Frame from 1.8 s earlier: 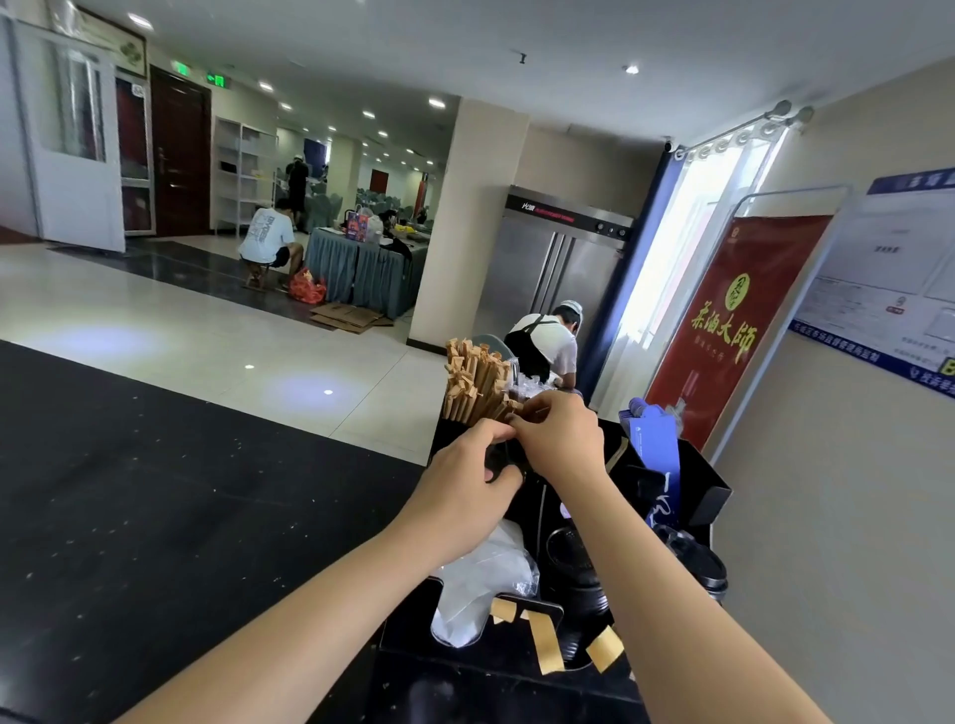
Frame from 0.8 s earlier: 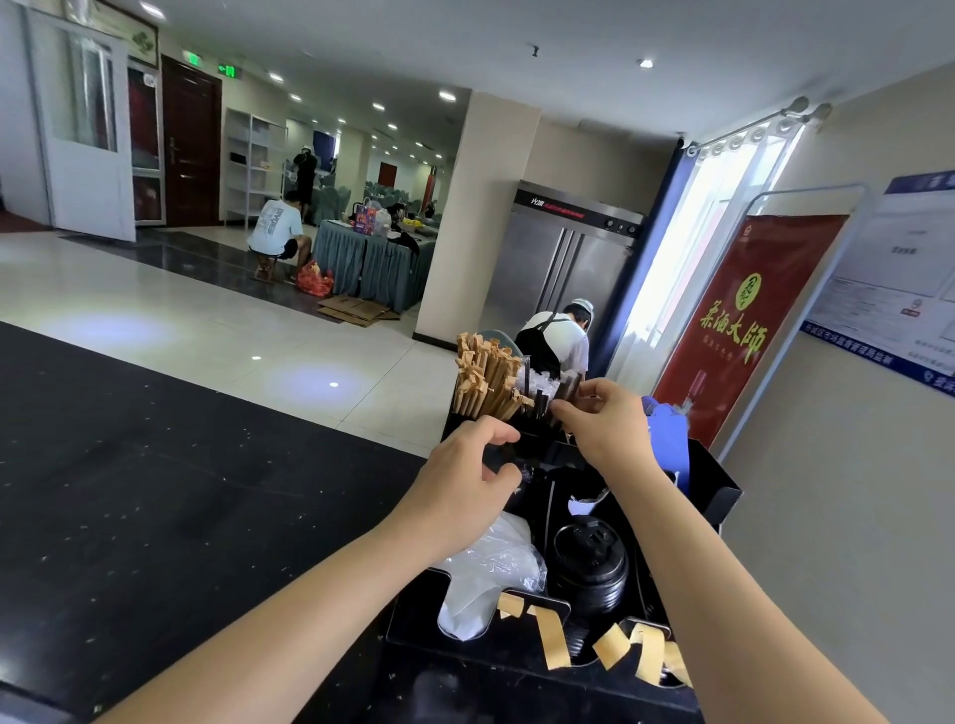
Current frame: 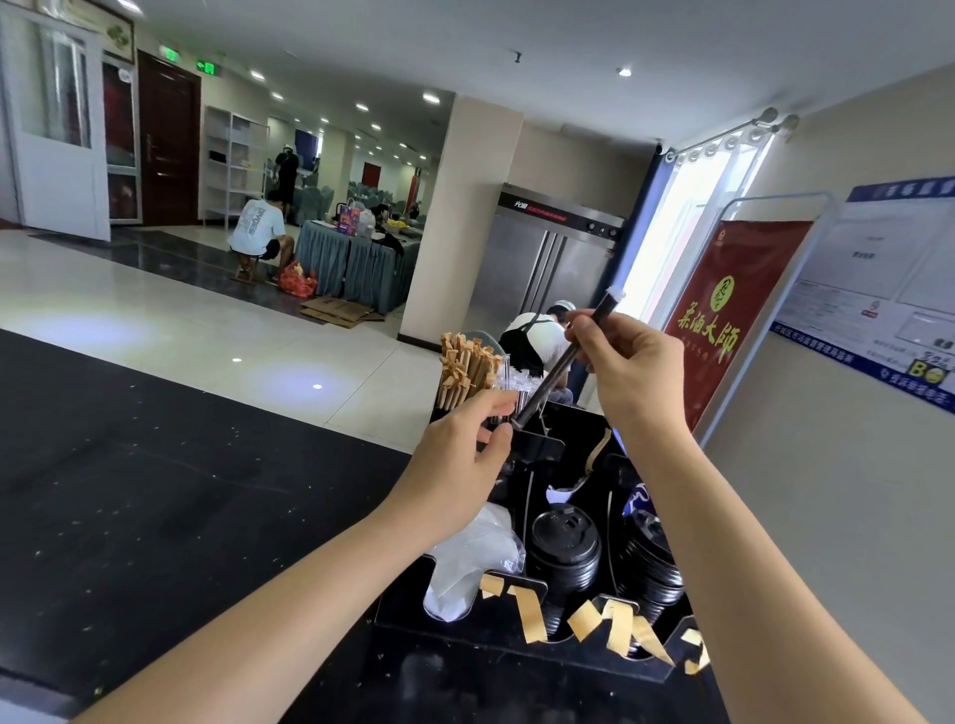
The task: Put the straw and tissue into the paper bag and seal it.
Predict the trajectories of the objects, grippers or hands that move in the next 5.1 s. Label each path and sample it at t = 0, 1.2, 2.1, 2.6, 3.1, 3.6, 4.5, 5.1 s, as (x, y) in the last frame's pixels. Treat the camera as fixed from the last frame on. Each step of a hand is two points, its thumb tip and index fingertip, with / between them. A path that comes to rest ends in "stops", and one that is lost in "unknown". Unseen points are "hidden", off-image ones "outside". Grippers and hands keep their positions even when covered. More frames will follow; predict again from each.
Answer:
wrapped black straw: (564, 363) outside outside outside hidden hidden hidden hidden
left hand: (507, 422)/(517, 387) outside outside outside outside outside outside outside
right hand: (583, 319)/(576, 315) outside outside outside outside outside outside outside

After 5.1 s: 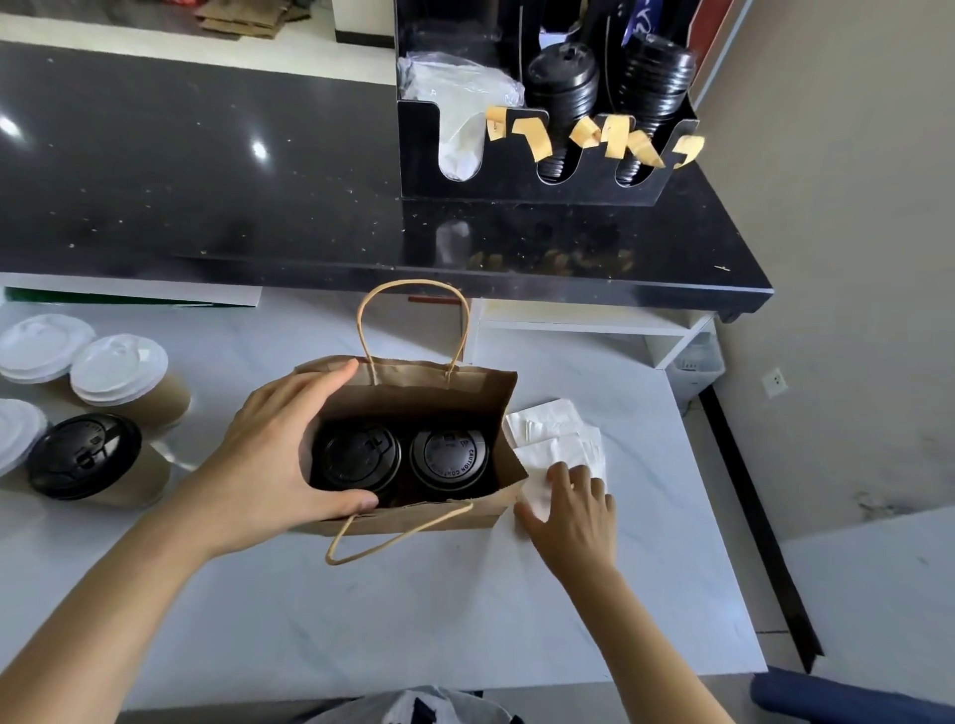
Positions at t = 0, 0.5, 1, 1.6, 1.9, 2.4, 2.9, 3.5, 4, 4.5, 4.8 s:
white tissue: (567, 466) (566, 465) (577, 450) (574, 367) (440, 332) (375, 406) (375, 441) (383, 444) stops
brown paper bag with handles: (413, 452) (414, 452) (412, 453) (409, 450) (404, 448) (397, 451) (396, 453) (391, 461) (396, 463) (406, 468) (402, 470)
left hand: (373, 509)/(357, 363) (374, 506)/(358, 366) (369, 504)/(358, 370) (372, 502)/(355, 365) (375, 500)/(353, 357) (372, 503)/(353, 360) (371, 490)/(353, 363) (291, 432)/(289, 372) (332, 526)/(306, 420) (317, 486)/(327, 467) (328, 488)/(315, 462)
right hand: (520, 511)/(551, 494) (570, 487)/(566, 502) (587, 470)/(590, 458) (629, 349)/(606, 371) (488, 360)/(482, 367) (392, 423)/(413, 426) (364, 432)/(410, 468) (501, 389)/(490, 390) (521, 438)/(504, 442) (503, 485)/(496, 475) (496, 487)/(491, 486)

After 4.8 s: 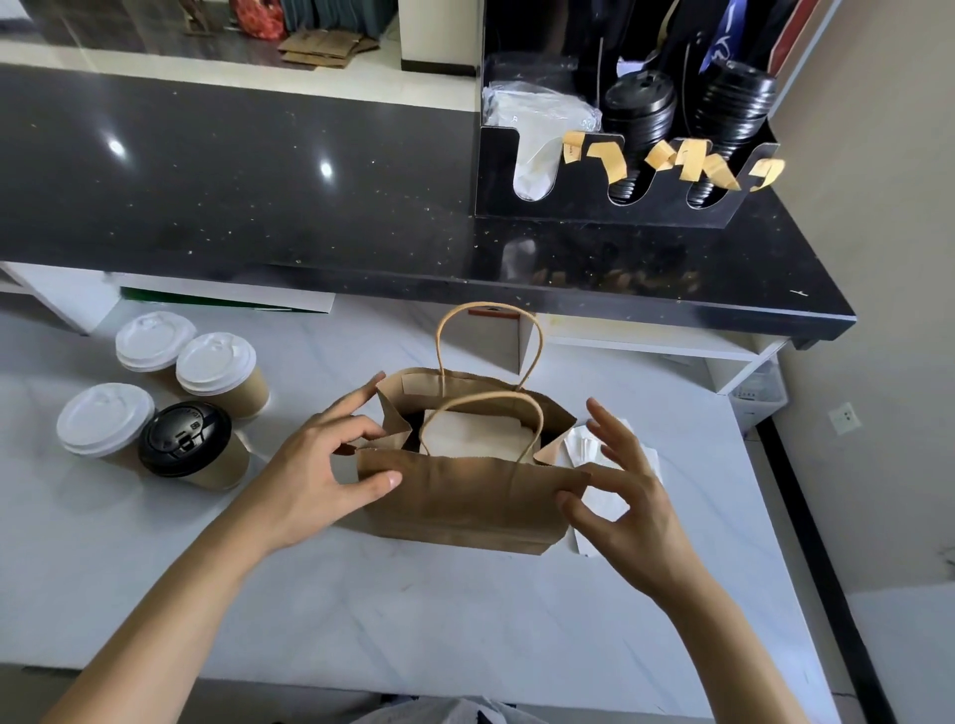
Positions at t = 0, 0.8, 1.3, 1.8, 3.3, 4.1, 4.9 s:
brown paper bag with handles: (472, 473) (470, 483) (472, 483) (475, 484) (453, 391) stops
left hand: (401, 485)/(390, 459) (431, 468)/(432, 434) (473, 447)/(475, 432) (516, 443)/(508, 424) (497, 352)/(503, 347) (494, 346)/(495, 341) (495, 348)/(495, 342)
right hand: (560, 498)/(554, 497) (553, 471)/(551, 449) (551, 462)/(552, 447) (550, 452)/(548, 441) (562, 261)/(555, 264) (587, 137)/(593, 133) (616, 152)/(593, 135)

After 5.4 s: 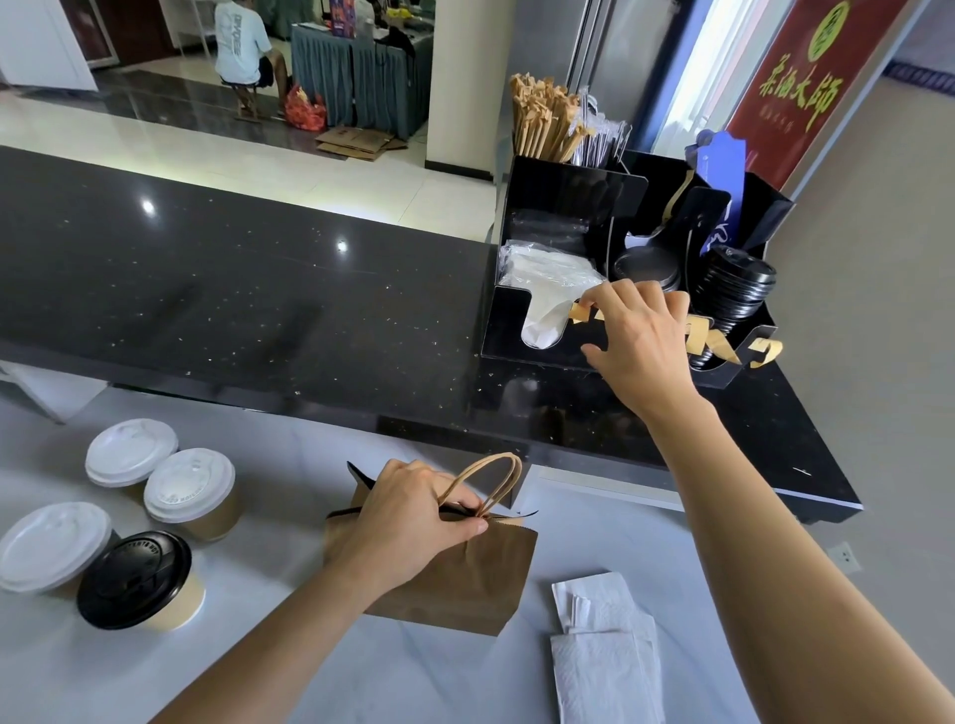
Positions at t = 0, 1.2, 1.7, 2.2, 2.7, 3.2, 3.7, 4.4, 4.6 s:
tan sealing sticker: (580, 312) (558, 400) (513, 525) (512, 525) (516, 517) (515, 521) (511, 527) (512, 532) (514, 535)
left hand: (490, 515)/(489, 505) (486, 520)/(488, 514) (487, 518)/(489, 508) (492, 520)/(490, 510) (521, 540)/(489, 521) stops
right hand: (599, 342)/(596, 304) (566, 391)/(563, 396) (509, 530)/(519, 525) (507, 532)/(523, 519) (514, 523)/(527, 511) (523, 505)/(523, 515) (500, 502)/(509, 515) (516, 492)/(512, 495) (518, 504)/(509, 515)

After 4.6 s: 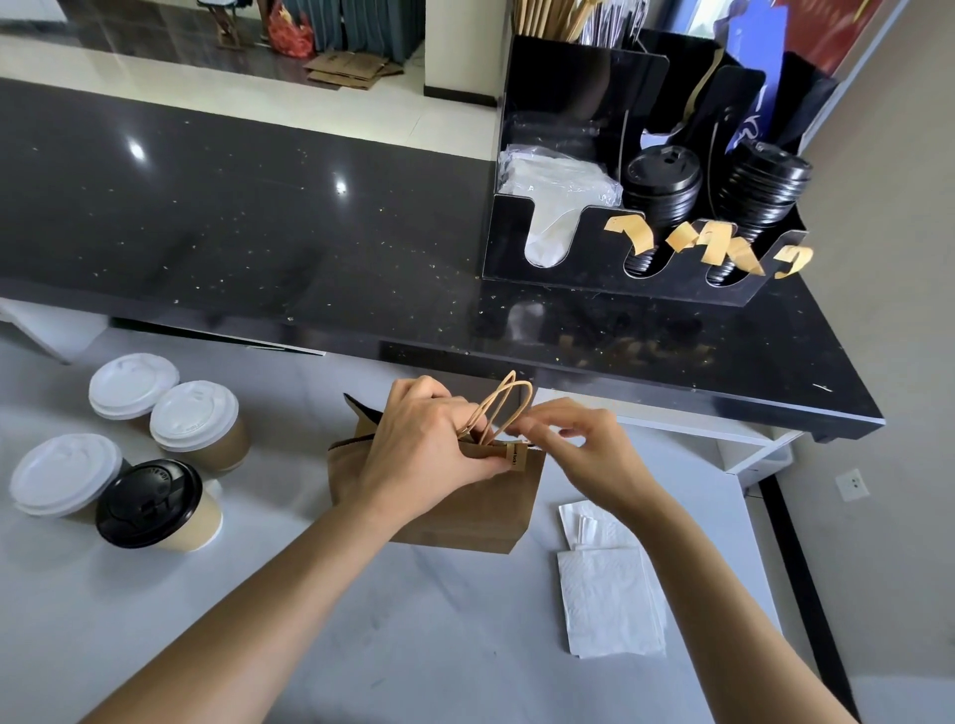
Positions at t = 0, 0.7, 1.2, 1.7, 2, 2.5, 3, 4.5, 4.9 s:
brown paper bag with handles: (443, 493) (443, 493) (445, 490) (474, 495) (484, 493) stops
tan sealing sticker: (518, 454) (516, 454) (523, 457) (555, 462) (567, 466) stops
tan sealing sticker: (633, 230) (633, 230) (633, 230) (633, 230) (633, 230) (633, 230) (631, 226) (456, 362) (421, 434)
left hand: (517, 459)/(489, 440) (510, 460)/(491, 439) (412, 450)/(416, 429) (392, 445)/(411, 437) (405, 445)/(421, 440) (406, 446)/(422, 440) (406, 447)/(421, 439) (399, 440)/(422, 432) (403, 440)/(414, 437)
right hand: (522, 424)/(512, 435) (513, 461)/(513, 445) (524, 462)/(523, 449) (558, 467)/(554, 454) (569, 466)/(566, 454) (618, 285)/(641, 270) (667, 250)/(660, 222) (462, 353)/(465, 345) (419, 422)/(423, 405)

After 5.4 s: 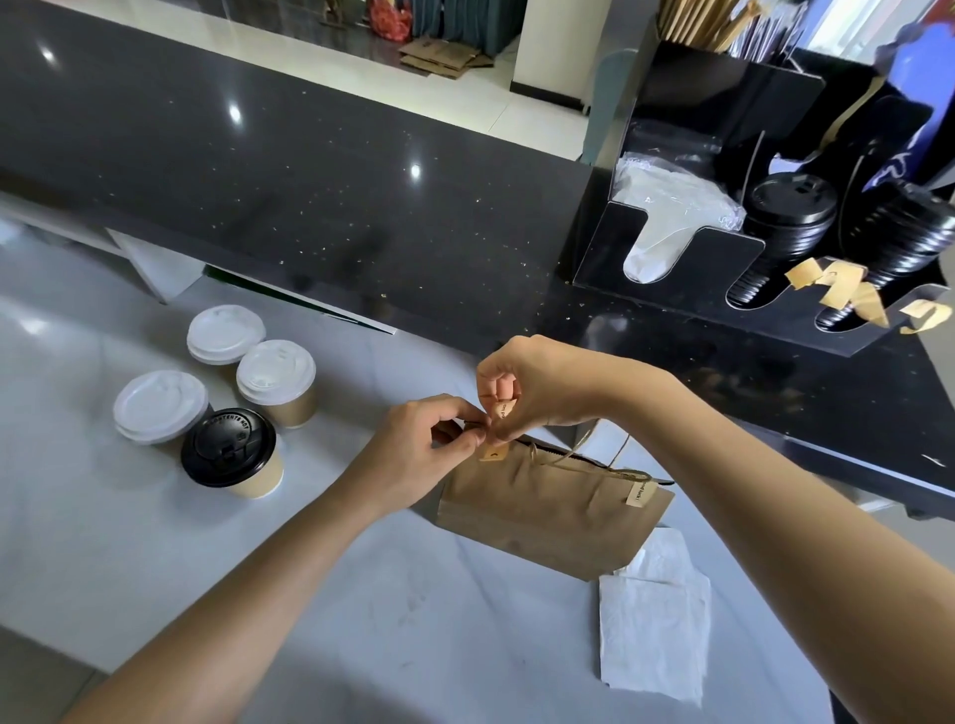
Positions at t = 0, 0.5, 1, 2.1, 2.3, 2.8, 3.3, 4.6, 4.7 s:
left hand: (475, 433)/(489, 428) (486, 451)/(490, 431) (501, 460)/(486, 433) (502, 460)/(487, 429) (502, 459)/(497, 432) (499, 454)/(504, 431) (501, 440)/(512, 434) (493, 465)/(499, 432) (493, 465)/(500, 430)
right hand: (488, 449)/(494, 419) (488, 449)/(494, 417) (496, 409)/(497, 413) (500, 426)/(490, 414) (501, 429)/(497, 410) (540, 376)/(539, 394) (643, 375)/(605, 408) (626, 498)/(624, 479) (625, 499)/(627, 476)

